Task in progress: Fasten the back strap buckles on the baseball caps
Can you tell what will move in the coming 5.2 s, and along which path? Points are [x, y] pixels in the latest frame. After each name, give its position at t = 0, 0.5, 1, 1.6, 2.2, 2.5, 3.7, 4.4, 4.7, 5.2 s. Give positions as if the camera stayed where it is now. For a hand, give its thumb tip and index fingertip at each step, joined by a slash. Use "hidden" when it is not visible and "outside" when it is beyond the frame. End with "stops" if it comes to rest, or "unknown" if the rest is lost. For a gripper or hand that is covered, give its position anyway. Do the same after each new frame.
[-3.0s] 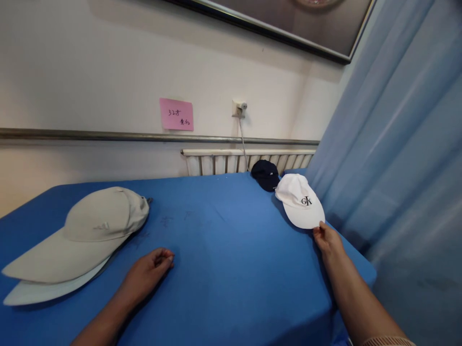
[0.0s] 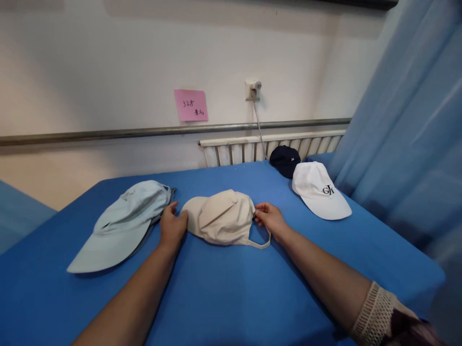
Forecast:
beige baseball cap: [222, 217] [223, 217] [216, 211] [210, 213] [212, 214] [212, 214] [211, 215] [212, 215] [210, 216] [208, 217]
left hand: [188, 209]/[182, 202] [208, 222]/[207, 207] [183, 211]/[184, 199] [233, 246]/[237, 237] [230, 236]/[237, 222] [233, 240]/[239, 229] [232, 240]/[235, 225] [240, 255]/[239, 257] [230, 237]/[234, 239] [230, 236]/[232, 242]
right hand: [255, 212]/[255, 208] [255, 215]/[254, 207] [252, 224]/[250, 219] [241, 230]/[244, 232] [239, 232]/[243, 234] [237, 236]/[241, 235] [241, 237]/[239, 232] [247, 234]/[245, 231] [247, 237]/[244, 233] [245, 239]/[241, 234]

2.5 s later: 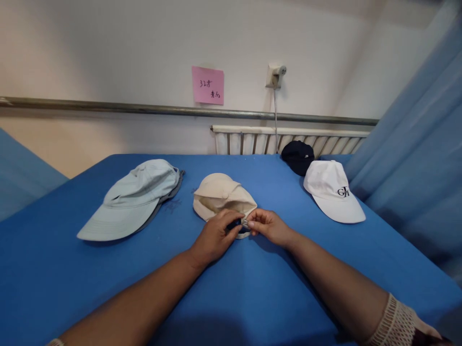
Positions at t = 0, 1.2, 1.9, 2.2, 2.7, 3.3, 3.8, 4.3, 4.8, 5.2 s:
left hand: [240, 228]/[247, 218] [239, 228]/[243, 213] [246, 243]/[244, 246] [238, 224]/[241, 226] [238, 223]/[239, 230] [236, 224]/[237, 230] [236, 225]/[236, 231] [237, 226]/[236, 234] stops
right hand: [245, 224]/[248, 224] [248, 226]/[246, 220] [254, 224]/[252, 220] [254, 227]/[251, 222] [253, 229]/[249, 223] stops

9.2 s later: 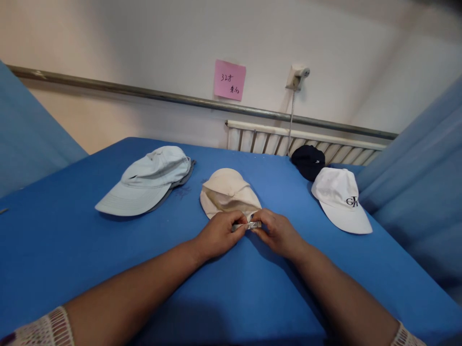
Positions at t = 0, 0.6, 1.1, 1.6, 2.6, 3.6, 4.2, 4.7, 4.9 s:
left hand: [246, 227]/[248, 229] [245, 226]/[247, 227] [242, 223]/[246, 222] [244, 220]/[245, 219] [245, 224]/[246, 222] [249, 226]/[248, 216] [243, 213]/[236, 207] [243, 215]/[239, 209] [245, 221]/[246, 217]
right hand: [255, 229]/[251, 224] [256, 229]/[253, 222] [256, 226]/[254, 220] [256, 227]/[254, 220] [255, 229]/[252, 223] [251, 232]/[247, 225] [265, 209]/[264, 208] [256, 217]/[256, 204] [258, 213]/[257, 204]

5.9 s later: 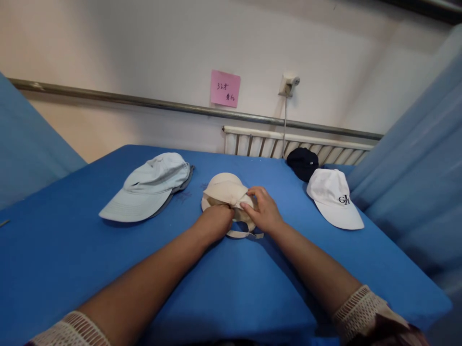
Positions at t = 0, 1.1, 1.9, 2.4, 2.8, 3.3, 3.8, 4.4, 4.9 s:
beige baseball cap: [229, 198] [231, 190] stops
left hand: [231, 221]/[232, 223] [214, 201]/[220, 196] [232, 219]/[239, 214] [233, 217]/[235, 212] [234, 217]/[234, 207] [236, 220]/[235, 211] [231, 215]/[233, 215] stops
right hand: [244, 205]/[246, 198] [240, 218]/[230, 216] [239, 216]/[240, 217] [239, 218]/[238, 212] [236, 218]/[234, 212] [235, 221]/[234, 213] stops

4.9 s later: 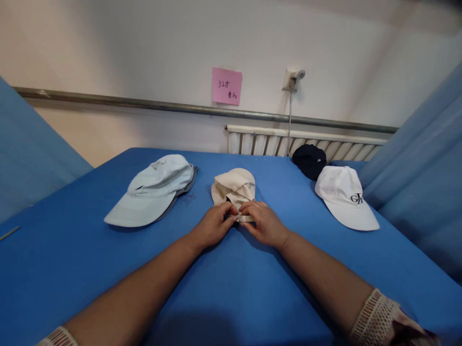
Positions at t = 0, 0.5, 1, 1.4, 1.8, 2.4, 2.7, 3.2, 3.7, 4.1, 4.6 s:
left hand: [238, 217]/[238, 219] [235, 216]/[237, 217] [242, 220]/[241, 206] [241, 219]/[238, 205] [242, 218]/[238, 205] [240, 213]/[237, 203] [239, 211]/[236, 204] [241, 210]/[239, 204] [237, 204]/[230, 203] [240, 210]/[236, 207] [243, 217]/[243, 210]
right hand: [243, 223]/[241, 218] [243, 221]/[242, 216] [240, 223]/[238, 218] [243, 222]/[241, 218] [246, 220]/[244, 222] [248, 218]/[246, 220] [249, 213]/[249, 215] [253, 207]/[250, 210] [248, 205]/[248, 208] [255, 199]/[260, 194] [252, 200]/[258, 199]

